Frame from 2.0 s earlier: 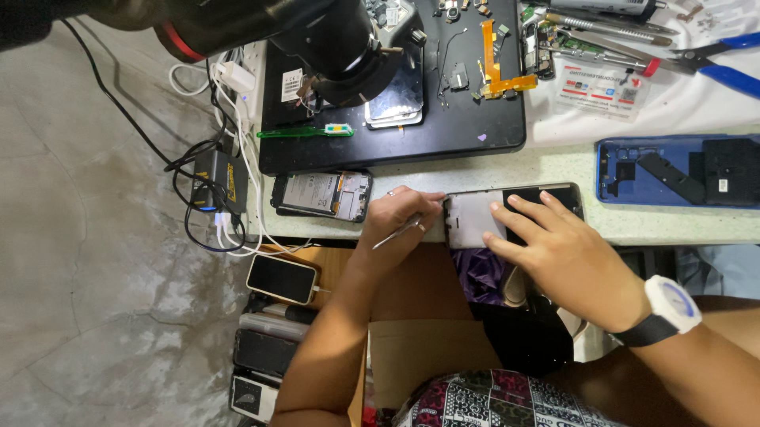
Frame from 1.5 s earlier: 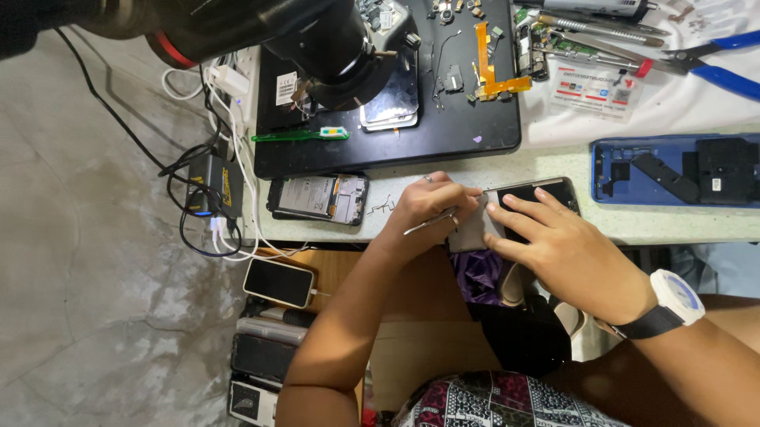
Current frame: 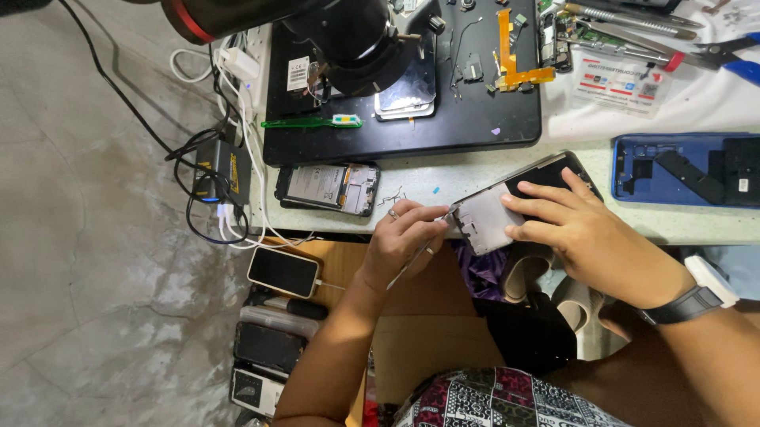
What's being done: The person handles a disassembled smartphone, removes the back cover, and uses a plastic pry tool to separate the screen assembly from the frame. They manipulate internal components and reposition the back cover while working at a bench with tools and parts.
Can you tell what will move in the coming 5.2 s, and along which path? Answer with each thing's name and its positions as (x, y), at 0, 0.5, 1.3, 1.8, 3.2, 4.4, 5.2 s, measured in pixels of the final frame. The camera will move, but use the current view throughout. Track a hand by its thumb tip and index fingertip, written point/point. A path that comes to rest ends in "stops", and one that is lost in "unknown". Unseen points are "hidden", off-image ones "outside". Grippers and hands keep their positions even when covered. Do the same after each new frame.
thin metal pry tool: (411, 263) (441, 247) (491, 214) (458, 236) (464, 232) (455, 238) (525, 190)
left hand: (443, 231)/(441, 226) (472, 217)/(471, 211) (511, 197)/(519, 182) (480, 217)/(488, 200) (481, 215)/(485, 202) (476, 218)/(474, 208) (548, 177)/(546, 167)

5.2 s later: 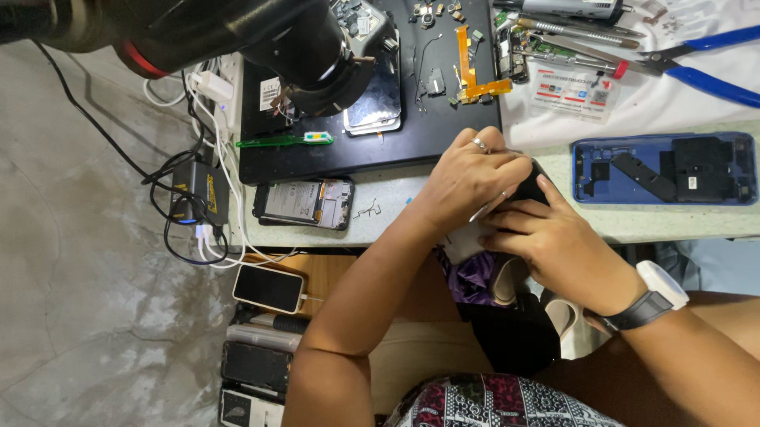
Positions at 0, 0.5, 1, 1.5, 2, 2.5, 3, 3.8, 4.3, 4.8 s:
black and silver phone frame: (494, 211) (492, 237) (508, 257) stops
thin metal pry tool: (493, 200) (457, 224) (439, 239) (438, 242) (426, 241) (439, 248) (460, 253) (463, 253) (447, 246) (457, 249)
left hand: (514, 187)/(510, 178) (478, 198)/(472, 194) (469, 215)/(461, 213) (470, 215)/(462, 213) (464, 213)/(455, 215) (468, 221)/(462, 216) (474, 224)/(475, 217) (476, 223)/(475, 217) (473, 216)/(466, 216) (472, 224)/(472, 217)
right hand: (523, 256)/(489, 249) (499, 270)/(471, 260) (539, 290)/(497, 276) (539, 262)/(500, 237) (542, 262)/(499, 238) (544, 266)/(496, 236) (535, 259)/(496, 236) stops

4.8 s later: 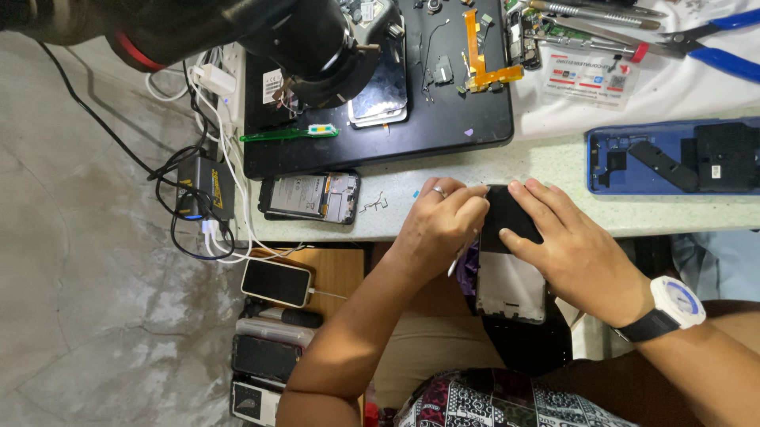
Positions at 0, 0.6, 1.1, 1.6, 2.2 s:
thin metal pry tool: (464, 243) (441, 233) (443, 223) (435, 220) (451, 224)

